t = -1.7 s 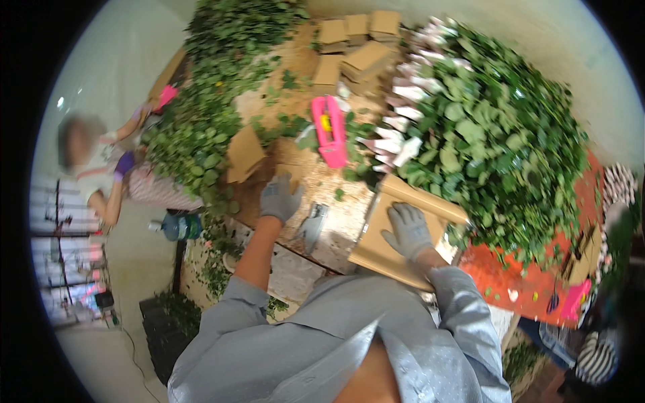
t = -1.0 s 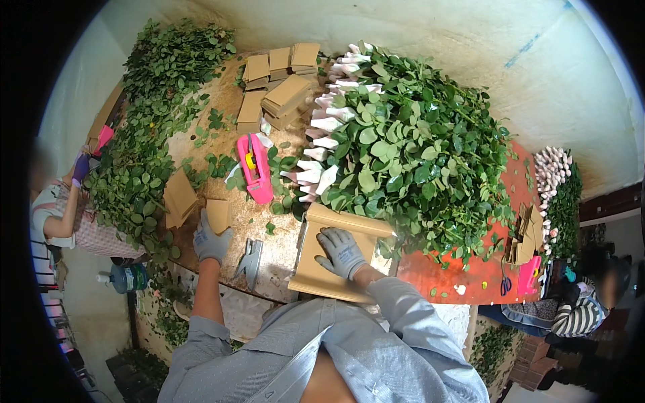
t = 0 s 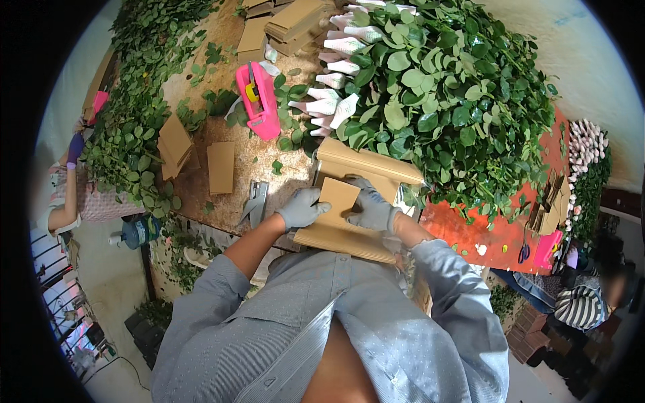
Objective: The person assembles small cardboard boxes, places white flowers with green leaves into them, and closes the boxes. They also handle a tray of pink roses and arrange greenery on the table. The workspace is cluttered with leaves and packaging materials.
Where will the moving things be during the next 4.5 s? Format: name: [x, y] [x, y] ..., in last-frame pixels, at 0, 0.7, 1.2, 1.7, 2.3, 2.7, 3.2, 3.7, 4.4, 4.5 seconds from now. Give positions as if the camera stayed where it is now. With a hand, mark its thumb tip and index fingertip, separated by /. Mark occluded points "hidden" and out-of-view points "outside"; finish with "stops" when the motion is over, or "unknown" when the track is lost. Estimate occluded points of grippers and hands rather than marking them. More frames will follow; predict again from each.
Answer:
pale pink rose with leafy stem: hidden hidden hidden hidden [459, 16] [468, 17] [454, 139] [404, 203] [395, 228] [394, 228]
white mesh bud sleeve: hidden hidden hidden hidden hidden hidden [296, 125] [333, 178] [321, 215] [318, 214]
left hand: [326, 206]/[329, 197] [296, 215]/[316, 205] [312, 203]/[331, 189] [309, 203]/[327, 190] [304, 211]/[325, 194] [305, 216]/[323, 197] [307, 208]/[327, 194] [308, 204]/[329, 190] [309, 218]/[313, 210] [308, 214]/[312, 211]
right hand: [347, 215]/[337, 188] [340, 189]/[356, 194] [347, 187]/[354, 189] [437, 50]/[438, 41] [458, 26]/[458, 17] [462, 20]/[463, 15] [486, 148]/[495, 133] [414, 219]/[422, 206] [339, 218]/[336, 213] [339, 218]/[336, 212]

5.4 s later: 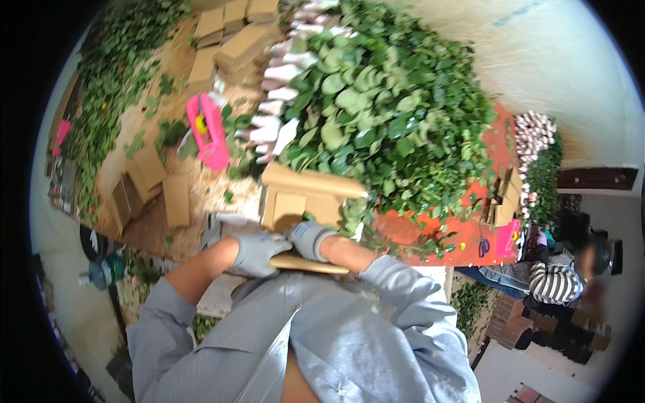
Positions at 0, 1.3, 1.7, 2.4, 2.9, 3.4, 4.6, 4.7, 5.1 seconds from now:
pale pink rose with leafy stem: hidden [347, 234] [356, 221] [353, 237] [354, 236] [352, 238] hidden hidden hidden
pale pink rose with leafy stem: hidden hidden hidden hidden hidden hidden [388, 82] [386, 84] [421, 71]
white mesh bud sleeve: hidden [274, 216] [282, 204] [278, 232] [246, 212] stops
left hand: [275, 268]/[288, 248] [280, 269]/[286, 249] [277, 274]/[287, 248] [268, 232]/[268, 223] [269, 264]/[277, 236] [279, 274]/[293, 241] [270, 263]/[280, 237] [267, 261]/[279, 235] [267, 258]/[279, 231]
right hand: [295, 243]/[288, 237] [341, 240]/[336, 226] [312, 223]/[307, 206] [296, 231]/[288, 220] [298, 236]/[291, 225] [294, 235]/[288, 226] [364, 83]/[370, 66] [364, 90]/[368, 74] [393, 55]/[395, 50]

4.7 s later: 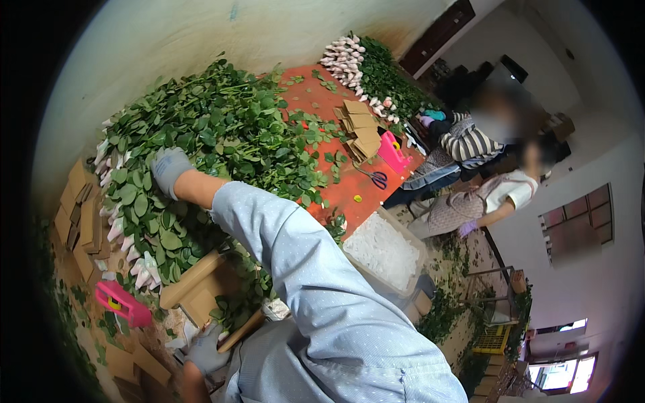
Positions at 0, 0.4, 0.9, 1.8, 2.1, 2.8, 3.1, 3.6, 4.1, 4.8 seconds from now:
pale pink rose with leafy stem: [176, 161] [173, 137] [228, 127] [151, 187] [289, 113] [251, 282] [256, 272] [255, 277] stops
white mesh bud sleeve: hidden hidden hidden [154, 399] [191, 120] [191, 330] [206, 313] [204, 317] [205, 316] [195, 323]
left hand: [229, 353]/[220, 328] [227, 351]/[218, 326] [226, 349]/[215, 327] [229, 349]/[217, 325] [230, 350]/[220, 325] [239, 351]/[224, 335] [240, 350]/[225, 324] [238, 350]/[225, 323] [211, 325]/[201, 311] [181, 329]/[182, 327]
right hand: [166, 182]/[161, 168] [146, 151]/[147, 145] [198, 158]/[201, 153] [129, 285]/[136, 267] [260, 119]/[262, 117] [259, 276]/[252, 271] [261, 269]/[258, 265] [218, 306]/[209, 302] stops

